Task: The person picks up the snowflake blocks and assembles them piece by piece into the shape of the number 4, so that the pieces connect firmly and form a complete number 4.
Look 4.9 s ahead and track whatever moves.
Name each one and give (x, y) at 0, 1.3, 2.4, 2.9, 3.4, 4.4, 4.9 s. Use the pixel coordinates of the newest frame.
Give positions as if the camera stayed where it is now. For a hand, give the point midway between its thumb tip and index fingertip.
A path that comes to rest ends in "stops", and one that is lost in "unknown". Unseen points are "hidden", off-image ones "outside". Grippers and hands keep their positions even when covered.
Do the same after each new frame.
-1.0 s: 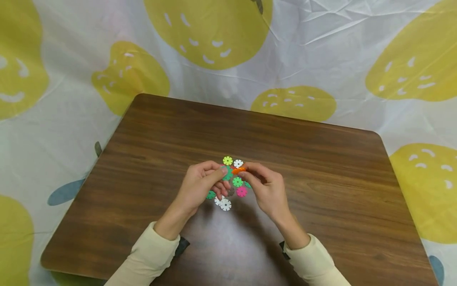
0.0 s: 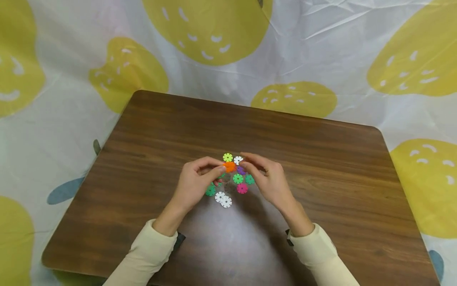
dark green snowflake block: (221, 175) (214, 169) (215, 168) (213, 168) stops
orange snowflake block: (229, 167) (229, 167) (229, 163) (226, 164) stops
dark green snowflake block: (250, 180) (247, 160) (237, 161) (234, 163) stops
pink snowflake block: (242, 188) (242, 188) (242, 188) (242, 188) (242, 188) (241, 188) (246, 176)
right hand: (243, 162) (247, 156) (239, 157) (237, 157) (245, 177) (244, 186) (248, 175)

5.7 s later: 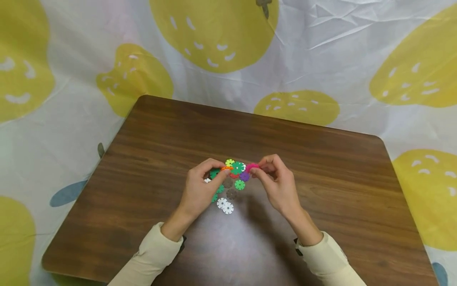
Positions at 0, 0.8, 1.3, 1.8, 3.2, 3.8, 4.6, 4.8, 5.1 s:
orange snowflake block: (226, 168) (227, 169) (227, 168) (220, 175) stops
dark green snowflake block: (238, 168) (238, 169) (237, 169) (232, 172) (231, 174) (230, 174) (232, 175) stops
pink snowflake block: (252, 168) (249, 163) (247, 164) (243, 168) (241, 171) (239, 170) (242, 168) stops
purple snowflake block: (244, 176) (244, 176) (244, 176) (244, 176) (246, 177) (249, 175) (253, 167) stops
right hand: (256, 167) (250, 165) (248, 166) (244, 167) (250, 176) (253, 172) (256, 164) stops

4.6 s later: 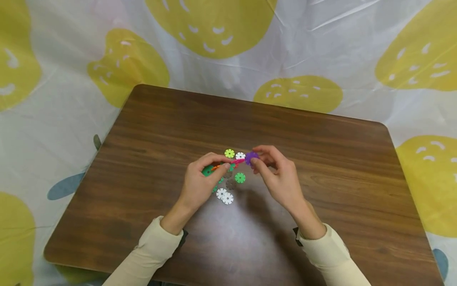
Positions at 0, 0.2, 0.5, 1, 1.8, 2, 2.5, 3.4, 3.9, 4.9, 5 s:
dark green snowflake block: (229, 167) (230, 167) (231, 168) (234, 166) (226, 165) (224, 164) (217, 164) stops
purple snowflake block: (251, 159) (252, 158) (251, 157) (250, 156) (249, 155) (246, 157) (240, 159) stops
bright green snowflake block: (240, 178) (240, 178) (240, 178) (240, 178) (240, 178) (240, 178) (240, 178) (240, 178) (241, 180) (252, 156) (254, 155)
right hand: (254, 156) (254, 154) (253, 155) (253, 154) (252, 153) (249, 155) (255, 157) (243, 172) (243, 177) (254, 156) (256, 154)

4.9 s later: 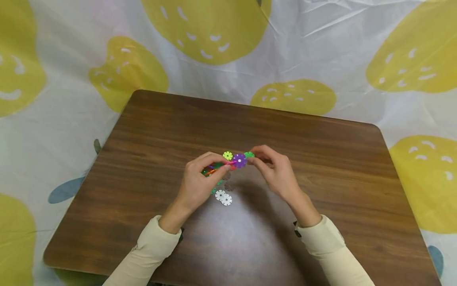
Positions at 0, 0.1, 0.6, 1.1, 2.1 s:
orange snowflake block: (211, 172) (211, 172) (210, 172) (209, 171) (207, 163)
pink snowflake block: (231, 163) (231, 163) (230, 162) (229, 162) (227, 154)

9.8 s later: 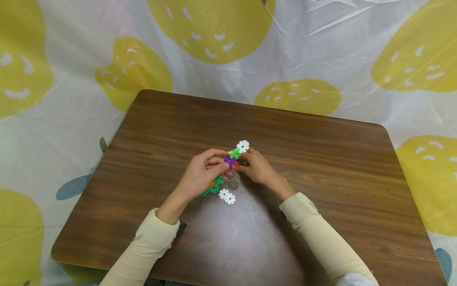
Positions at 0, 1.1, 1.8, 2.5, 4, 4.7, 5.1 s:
bright green snowflake block: (236, 153) (231, 155) (229, 156) (232, 158) (234, 160) (232, 162) (234, 158)
white snowflake block: (243, 146) (238, 149) (236, 151) (240, 154) (243, 155) (241, 156) (242, 151)
red snowflake block: (236, 166) (243, 168) (248, 156) (252, 147) (251, 148) (250, 150) (249, 144)
right hand: (239, 164) (248, 167) (253, 155) (255, 146) (252, 149) (250, 151) (250, 146)

